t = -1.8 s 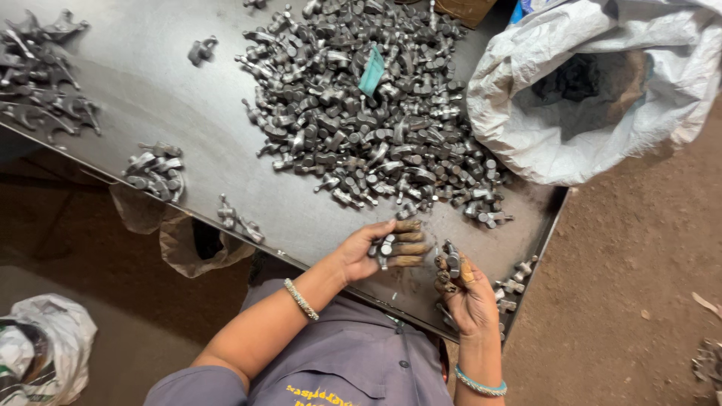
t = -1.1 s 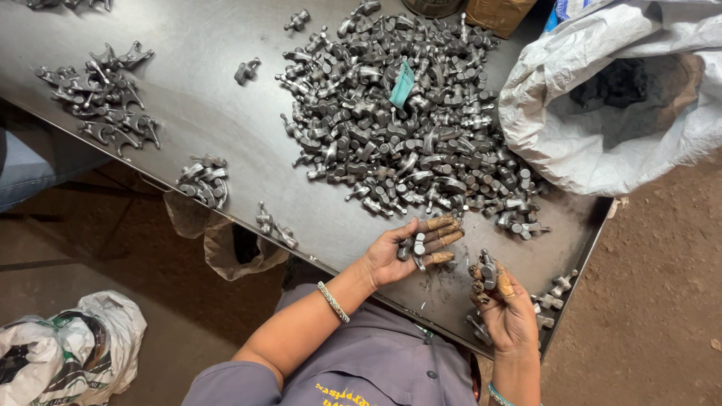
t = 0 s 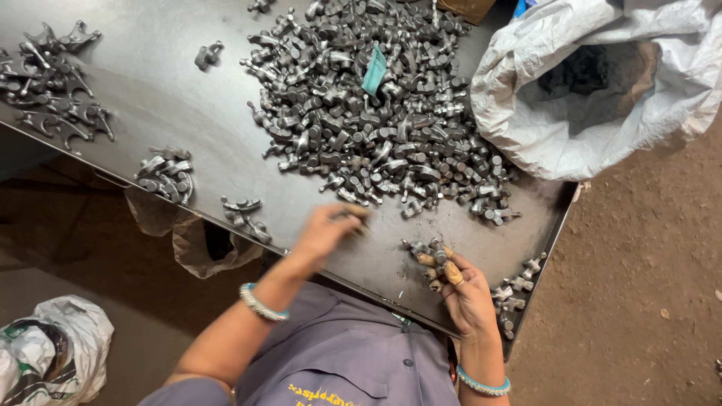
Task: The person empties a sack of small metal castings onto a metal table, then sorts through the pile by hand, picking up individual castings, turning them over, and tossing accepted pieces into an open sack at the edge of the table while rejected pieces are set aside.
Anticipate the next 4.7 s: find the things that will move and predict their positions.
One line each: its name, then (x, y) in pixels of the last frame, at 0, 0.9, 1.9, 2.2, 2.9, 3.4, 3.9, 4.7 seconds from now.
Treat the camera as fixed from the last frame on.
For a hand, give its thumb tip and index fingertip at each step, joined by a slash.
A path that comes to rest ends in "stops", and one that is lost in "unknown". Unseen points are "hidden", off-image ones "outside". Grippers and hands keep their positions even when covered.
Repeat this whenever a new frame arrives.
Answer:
metal rocker arm casting: (439, 257) (433, 252) (427, 233) (417, 245) hidden hidden hidden hidden
metal rocker arm casting: hidden hidden hidden hidden (426, 183) (439, 240) (426, 262) (399, 231)
left hand: (352, 221)/(365, 213) (389, 225)/(390, 224) (387, 218)/(392, 218) (401, 240)/(403, 229) (278, 227)/(266, 216) (308, 201)/(300, 198) (418, 259)/(411, 263) (411, 204)/(423, 216)
right hand: (447, 266)/(436, 246) (435, 259)/(440, 245) (429, 244)/(446, 227) (417, 263)/(434, 238) (417, 191)/(428, 171) (443, 248)/(458, 234) (436, 275)/(439, 256) (425, 257)/(440, 245)

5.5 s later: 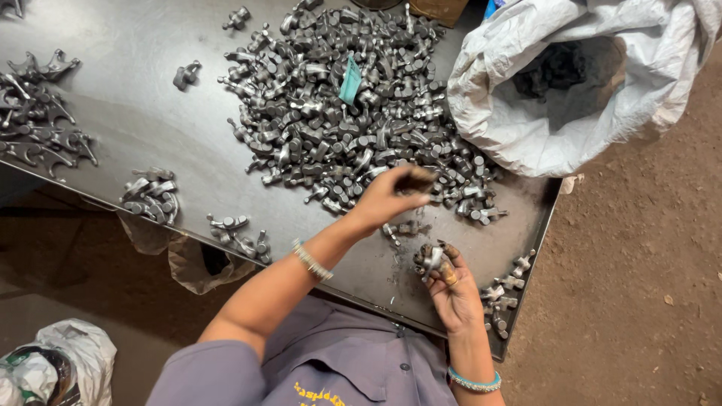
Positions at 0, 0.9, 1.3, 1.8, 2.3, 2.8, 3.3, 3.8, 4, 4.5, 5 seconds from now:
metal rocker arm casting: (432, 259) (416, 233) (440, 260) (416, 246) (422, 251) (439, 261) (408, 223) hidden hidden hidden hidden
metal rocker arm casting: (390, 235) (389, 230) (401, 243) (385, 249) (366, 236) (375, 237) (384, 238) hidden hidden hidden hidden
handful of metal castings: hidden hidden hidden hidden hidden hidden hidden hidden (409, 209) (386, 258) (362, 247)
left hand: (429, 201)/(433, 176) (383, 238)/(380, 214) (397, 250)/(395, 227) (379, 224)/(392, 240) (389, 248)/(369, 232) (382, 286)/(384, 263) (374, 207)/(395, 221) (417, 207)/(399, 171) (416, 219)/(412, 184) (401, 246)/(412, 242) (359, 217)/(378, 228)
right hand: (445, 266)/(446, 249) (407, 240)/(420, 226) (452, 256)/(441, 249) (407, 254)/(421, 243) (425, 256)/(434, 242) (453, 261)/(441, 252) (414, 225)/(419, 215) (423, 212)/(428, 189) (425, 238)/(438, 219) (443, 265)/(435, 254) (406, 250)/(430, 227)

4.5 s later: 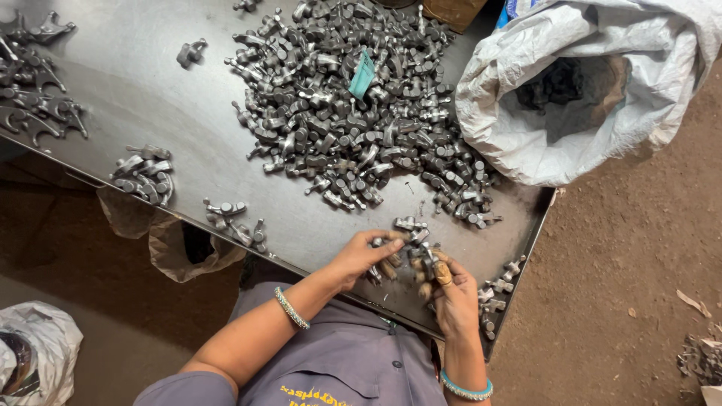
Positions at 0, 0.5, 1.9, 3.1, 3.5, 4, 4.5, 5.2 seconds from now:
handful of metal castings: (381, 255) (359, 242) (358, 248) (523, 102) hidden hidden hidden hidden
metal rocker arm casting: hidden hidden hidden (420, 259) (424, 256) (411, 257) (408, 257) (267, 235)
left hand: (398, 243)/(407, 241) (358, 212)/(375, 225) (363, 229)/(377, 227) (532, 90)/(516, 96) (425, 228)/(431, 208) (405, 249)/(404, 249) (400, 243)/(399, 244) (271, 244)/(272, 232)
right hand: (437, 265)/(430, 254) (402, 248)/(427, 228) (393, 238)/(409, 219) (546, 171)/(568, 153) (422, 272)/(433, 247) (432, 255)/(426, 256) (433, 253)/(429, 252) (416, 255)/(425, 239)

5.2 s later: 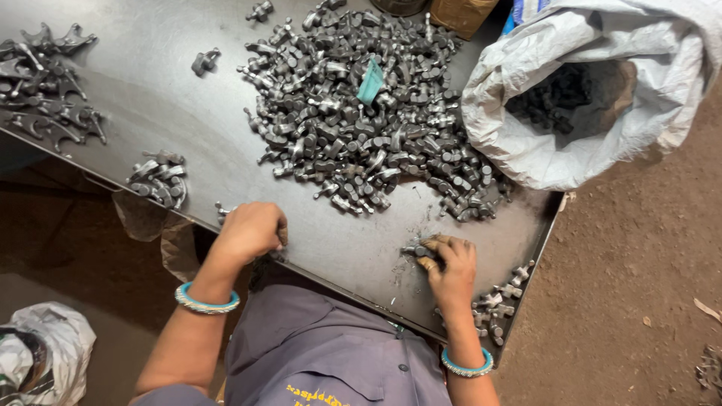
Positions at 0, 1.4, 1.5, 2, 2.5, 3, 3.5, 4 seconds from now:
metal rocker arm casting: (419, 250) (438, 247) (439, 250) (400, 254) hidden hidden hidden hidden
metal rocker arm casting: hidden hidden hidden hidden hidden (366, 226) (358, 248) (294, 241)
left hand: (279, 248)/(280, 236) (377, 213)/(389, 225) (390, 222)/(398, 234) (391, 232)/(397, 242) (329, 212)/(315, 182) (378, 238)/(374, 218) (368, 257)/(361, 251) (297, 242)/(292, 225)
right hand: (423, 260)/(431, 244) (441, 254)/(451, 241) (449, 259)/(458, 243) (405, 266)/(414, 248) (363, 210)/(367, 179) (410, 251)/(414, 230) (401, 261)/(417, 236) (426, 256)/(432, 242)

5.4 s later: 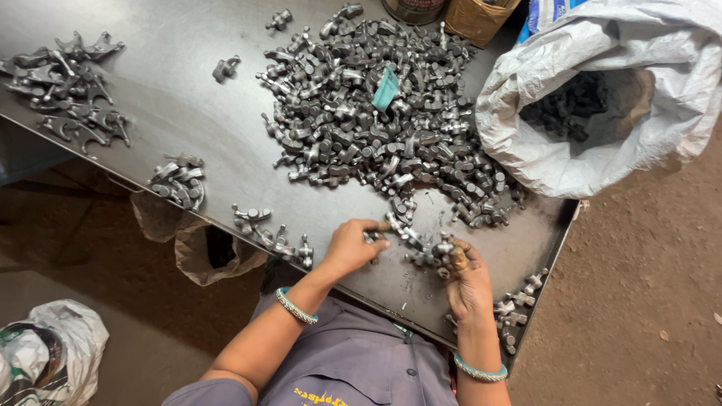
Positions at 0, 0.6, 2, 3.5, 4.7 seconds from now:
metal rocker arm casting: hidden hidden (374, 267) (327, 253) (327, 253)
handful of metal castings: (373, 239) (395, 259) (351, 238) (380, 253) (386, 264)
left hand: (387, 244)/(384, 228) (414, 259)/(412, 254) (370, 230)/(374, 221) (388, 232)/(398, 231) (389, 236)/(406, 247)
right hand: (456, 250)/(451, 244) (464, 261)/(453, 264) (382, 280)/(392, 267) (412, 232)/(431, 219) (426, 245)/(435, 229)

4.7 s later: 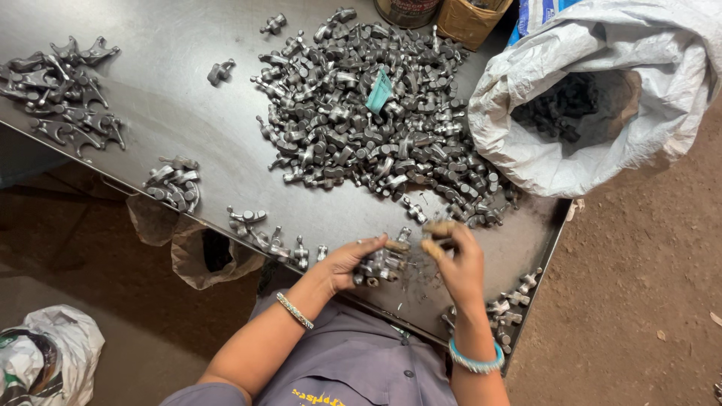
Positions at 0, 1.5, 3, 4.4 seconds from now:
handful of metal castings: (380, 264) (522, 138) hidden hidden
metal rocker arm casting: hidden hidden (406, 251) (441, 260)
left hand: (383, 236)/(401, 248) (495, 100)/(527, 116) (390, 223)/(395, 237) (407, 257)/(408, 235)
right hand: (419, 245)/(428, 229) (396, 265)/(397, 244) (399, 254)/(406, 236) (451, 271)/(462, 262)

